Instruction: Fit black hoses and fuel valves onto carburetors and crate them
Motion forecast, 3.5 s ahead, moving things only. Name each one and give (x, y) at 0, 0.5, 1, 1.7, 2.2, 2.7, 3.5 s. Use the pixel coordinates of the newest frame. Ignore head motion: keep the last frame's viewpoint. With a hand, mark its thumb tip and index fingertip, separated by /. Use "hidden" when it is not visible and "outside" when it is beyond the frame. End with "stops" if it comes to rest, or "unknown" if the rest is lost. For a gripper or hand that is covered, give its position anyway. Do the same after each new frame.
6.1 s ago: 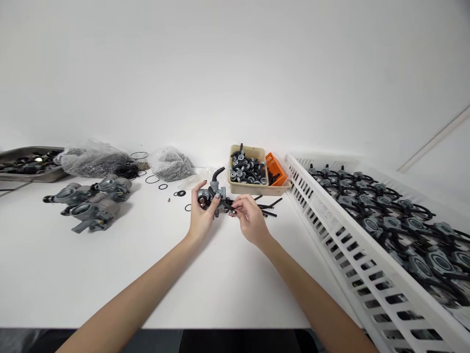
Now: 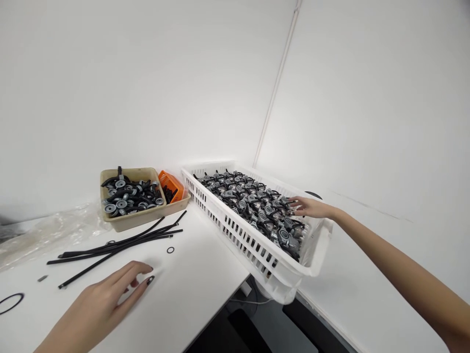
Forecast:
grey metal carburetor: hidden hidden hidden hidden hidden outside (118, 297)
left hand: (147, 281)/(149, 272) (143, 283)/(150, 276) (131, 282)/(136, 278) outside unknown
right hand: (294, 213)/(287, 201) (292, 204)/(286, 198) (185, 309)/(173, 308) (144, 236)/(138, 237) stops

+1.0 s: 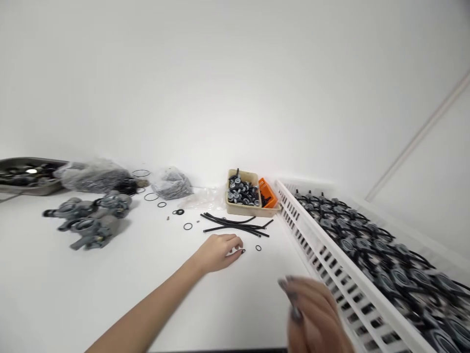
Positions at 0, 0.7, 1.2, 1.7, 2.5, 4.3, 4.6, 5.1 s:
grey metal carburetor: (95, 231) (95, 231) (95, 231) (150, 241) (235, 255) (236, 251) (236, 249) (234, 248)
metal valve cap with black elbow: hidden hidden hidden hidden hidden (270, 187) (260, 211) (249, 217)
left hand: (239, 250)/(241, 250) (174, 211)/(171, 212) (79, 245)/(71, 254) unknown
right hand: (292, 307)/(293, 298) (247, 221)/(242, 220) (248, 220)/(243, 219) (248, 220)/(242, 218) (249, 220)/(243, 218) (268, 184)/(272, 183) (262, 208)/(262, 207) (248, 213)/(244, 210)

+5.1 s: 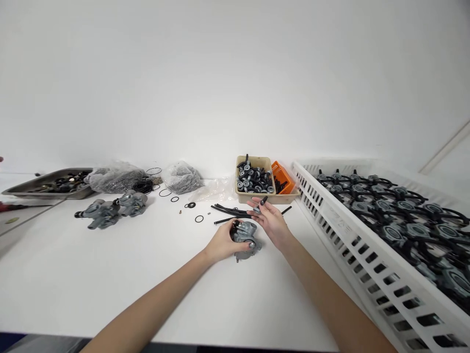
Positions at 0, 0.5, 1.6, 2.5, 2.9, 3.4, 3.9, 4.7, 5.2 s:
metal valve cap with black elbow: (259, 206) (251, 212) (251, 212) (250, 212) (249, 212) (249, 211) (249, 211) (249, 212) (252, 213)
left hand: (253, 245)/(247, 226) (248, 231)/(244, 223) stops
right hand: (258, 202)/(253, 199) (251, 208)/(243, 204) (249, 210)/(241, 202) (250, 221)/(242, 202) (247, 221)/(242, 203) (251, 217)/(242, 206) (249, 218)/(242, 207) (249, 219)/(243, 204) (243, 220)/(241, 205)

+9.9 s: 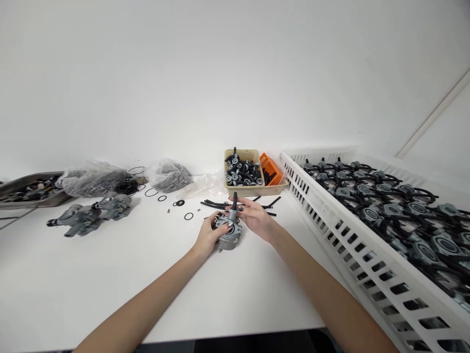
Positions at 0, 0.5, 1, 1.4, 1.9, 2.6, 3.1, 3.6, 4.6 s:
right hand: (238, 210)/(230, 199) (237, 213)/(232, 198) (235, 217)/(230, 201) (238, 210)/(231, 199) (238, 213)/(232, 198) (236, 219)/(229, 199) (235, 219)/(228, 199) (232, 215)/(230, 196) (237, 205)/(230, 206)

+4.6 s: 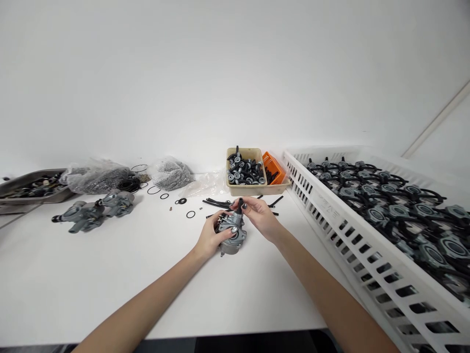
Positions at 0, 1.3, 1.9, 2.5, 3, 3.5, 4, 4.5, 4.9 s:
grey metal carburetor: (231, 233) (224, 218) (202, 202) (191, 201) (194, 202) (199, 204) (204, 205) (206, 207) (209, 209)
metal valve cap with black elbow: (240, 206) (221, 194) (186, 184) (175, 179) (179, 180) (186, 181) (191, 182) (195, 182) (200, 184)
long black rubber hose: hidden hidden (249, 204) (248, 206) (251, 197) (275, 195) (271, 197) (272, 204) (275, 219)
left hand: (236, 230)/(234, 218) (224, 210)/(221, 207) (182, 194)/(204, 191) (166, 193)/(190, 190) (173, 191)/(193, 190) (182, 192)/(198, 193) (192, 194)/(199, 196) (196, 194)/(204, 197) (202, 198)/(206, 198)
right hand: (240, 204)/(232, 204) (252, 190)/(245, 191) (255, 209)/(250, 207) (254, 205)/(250, 205) (260, 197)/(253, 181) (266, 187)/(250, 192) (266, 190)/(251, 198) (233, 210)/(233, 213) (230, 217)/(231, 227)

